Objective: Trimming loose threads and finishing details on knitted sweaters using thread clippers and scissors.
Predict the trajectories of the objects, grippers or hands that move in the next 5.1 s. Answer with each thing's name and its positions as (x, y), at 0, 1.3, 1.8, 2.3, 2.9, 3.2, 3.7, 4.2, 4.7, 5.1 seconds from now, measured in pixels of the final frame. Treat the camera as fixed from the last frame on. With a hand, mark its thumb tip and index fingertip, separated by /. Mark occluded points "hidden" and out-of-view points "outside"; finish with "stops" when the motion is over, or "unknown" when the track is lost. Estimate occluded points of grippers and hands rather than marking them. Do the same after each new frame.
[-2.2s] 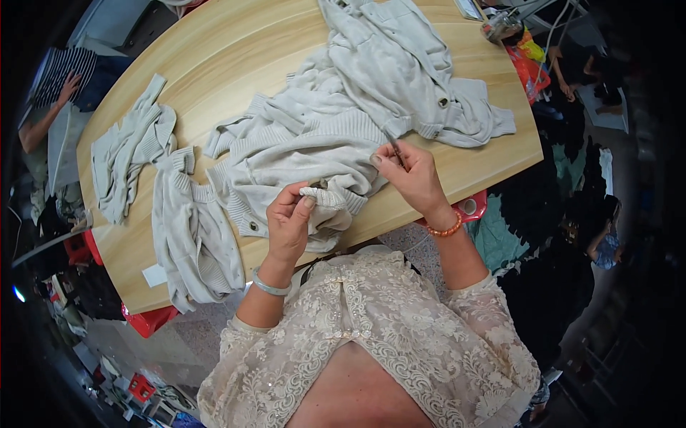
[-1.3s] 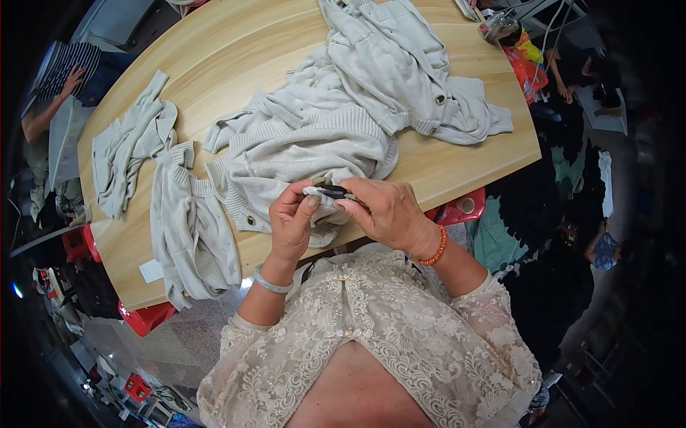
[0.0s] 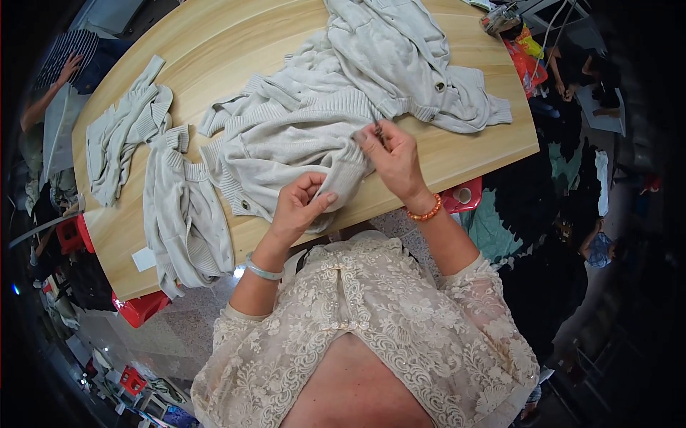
black thread clippers: (378, 131) (370, 164) (367, 167) (362, 169) (359, 166) (363, 165) (349, 171) (353, 172) (348, 167) (348, 163)
light grey buttoned knit cardigan: (289, 156) (299, 153) (295, 155) (298, 152) (297, 150) (296, 148) (298, 141) stops
left hand: (330, 193)/(331, 180) (325, 190)/(332, 178) (326, 192)/(331, 178) (313, 187)/(320, 171) (321, 192)/(323, 176) (317, 181)/(318, 167) (323, 177)/(324, 163) (326, 174)/(327, 160) (329, 173)/(329, 160) (330, 170)/(329, 156)
right hand: (358, 135)/(361, 143) (350, 177)/(344, 165) (347, 171)/(344, 164) (344, 174)/(336, 168) (341, 178)/(335, 170) (366, 179)/(364, 150) (360, 182)/(359, 156) (365, 183)/(362, 156) (360, 179)/(357, 152) (356, 175)/(356, 150)

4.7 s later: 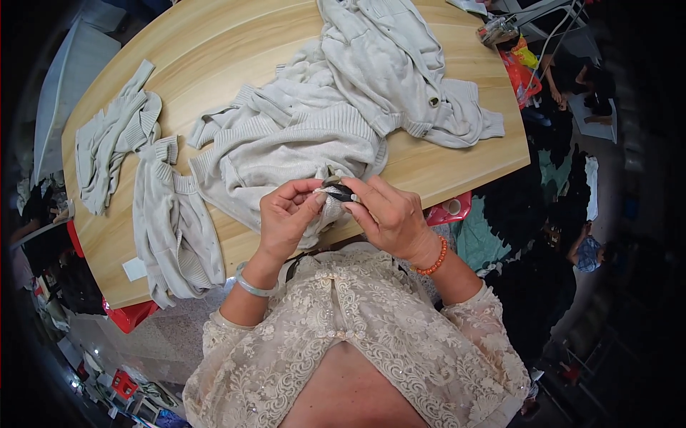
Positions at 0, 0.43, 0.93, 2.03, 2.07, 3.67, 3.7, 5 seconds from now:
black thread clippers: (340, 193) (340, 189) (338, 189) (354, 206) (360, 201) (346, 206) (346, 203) (345, 210)
light grey buttoned knit cardigan: (288, 162) (286, 163) (287, 164) (282, 163) (283, 164) (281, 190) (282, 190) (290, 176)
left hand: (320, 197)/(320, 182) (321, 193)/(320, 178) (319, 193)/(318, 180) (285, 186)/(294, 173) (285, 188)/(294, 175) (307, 228)/(316, 210) (307, 227)/(313, 208) (312, 218)/(309, 194)
right hand: (352, 205)/(350, 178) (349, 201)/(349, 176) (349, 199)/(347, 179) (340, 229)/(340, 202) (343, 222)/(341, 196) (337, 213)/(327, 201) (336, 212)/(326, 202) (353, 222)/(350, 194)

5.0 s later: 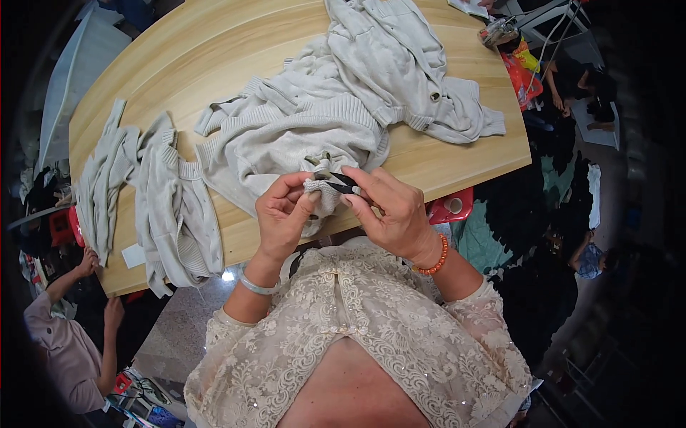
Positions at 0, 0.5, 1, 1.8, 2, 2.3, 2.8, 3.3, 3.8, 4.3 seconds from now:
black thread clippers: (345, 185) (338, 185) (335, 192) (335, 198) (335, 197) (346, 184) (354, 197) (383, 172) (356, 193) (353, 190)
light grey buttoned knit cardigan: (293, 153) (291, 154) (292, 159) (291, 161) (291, 162) (286, 159) (266, 164) (286, 155) (294, 155) (297, 152)
left hand: (313, 195)/(311, 173) (315, 194)/(312, 174) (315, 199)/(314, 179) (316, 202)/(313, 181) (316, 200)/(313, 180) (310, 194)/(309, 175) (338, 189)/(343, 177) (313, 188)/(316, 175) (314, 195)/(315, 179) (316, 196)/(318, 178)
right hand: (353, 198)/(350, 169) (348, 197)/(347, 169) (346, 203)/(344, 176) (347, 207)/(345, 186) (346, 206)/(344, 184) (342, 201)/(346, 177) (365, 186)/(348, 178) (362, 170)/(362, 165) (355, 202)/(356, 192) (352, 196)/(355, 192)

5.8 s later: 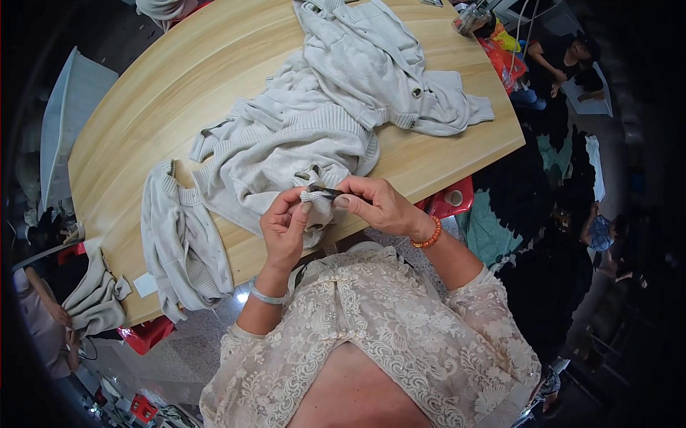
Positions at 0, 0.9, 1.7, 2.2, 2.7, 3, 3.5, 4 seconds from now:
black thread clippers: (334, 194) (362, 163) (352, 158) (347, 129) (338, 165) (339, 164) (326, 186) (321, 189)
light grey buttoned knit cardigan: (287, 165) (286, 166) (280, 172) (276, 173) (275, 167) stops
left hand: (306, 206)/(305, 189) (304, 207)/(305, 190) (311, 201)/(307, 178) (311, 202)/(316, 196) (305, 190)/(306, 179) (306, 198)/(306, 179) (298, 198)/(295, 183) (302, 202)/(296, 186)
right hand: (340, 201)/(339, 205) (357, 174)/(350, 179) (334, 165)/(333, 160) (335, 139)/(331, 124) (331, 177)/(322, 170) (321, 177)/(315, 174) (336, 194)/(328, 169) (333, 198)/(325, 173)

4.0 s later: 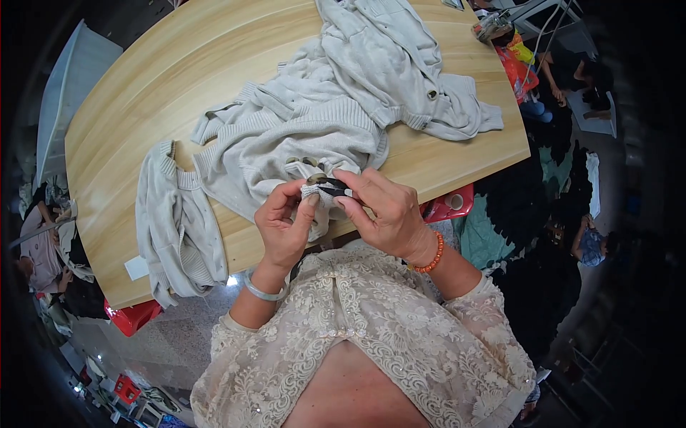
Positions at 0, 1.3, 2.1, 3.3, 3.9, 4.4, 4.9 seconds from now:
black thread clippers: (336, 187) (337, 189) (360, 161) (343, 188) (347, 172) (347, 191) (339, 196)
left hand: (313, 199)/(308, 180) (316, 200)/(312, 183) (312, 185)/(317, 172) (330, 203)/(326, 185) (305, 206)/(310, 182) (311, 202)/(311, 184) (315, 204)/(315, 186)
right hand: (347, 198)/(342, 171) (349, 197)/(344, 177) (345, 173)/(346, 156) (353, 188)/(332, 171) (330, 186)/(324, 182) (357, 202)/(350, 177) (353, 205)/(346, 183)

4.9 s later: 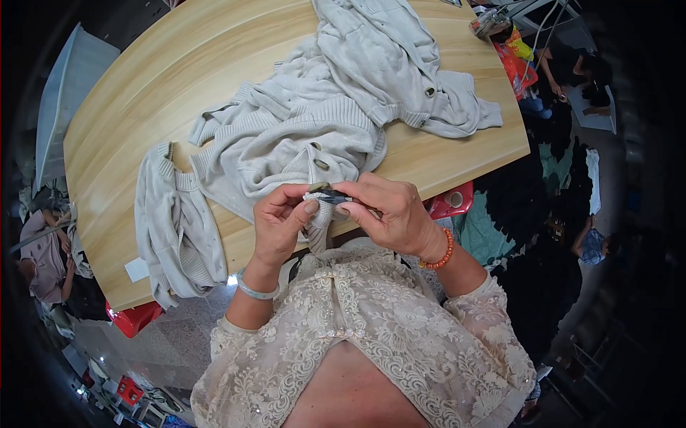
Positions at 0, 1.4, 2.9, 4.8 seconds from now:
black thread clippers: (334, 197) (338, 195) (334, 178) (346, 198)
left hand: (311, 205)/(311, 187) (312, 191)/(314, 175) (309, 194)/(310, 183) (304, 223)/(292, 185)
right hand: (349, 205)/(342, 183) (340, 205)/(333, 178) (335, 182)/(327, 164) (336, 206)/(339, 184)

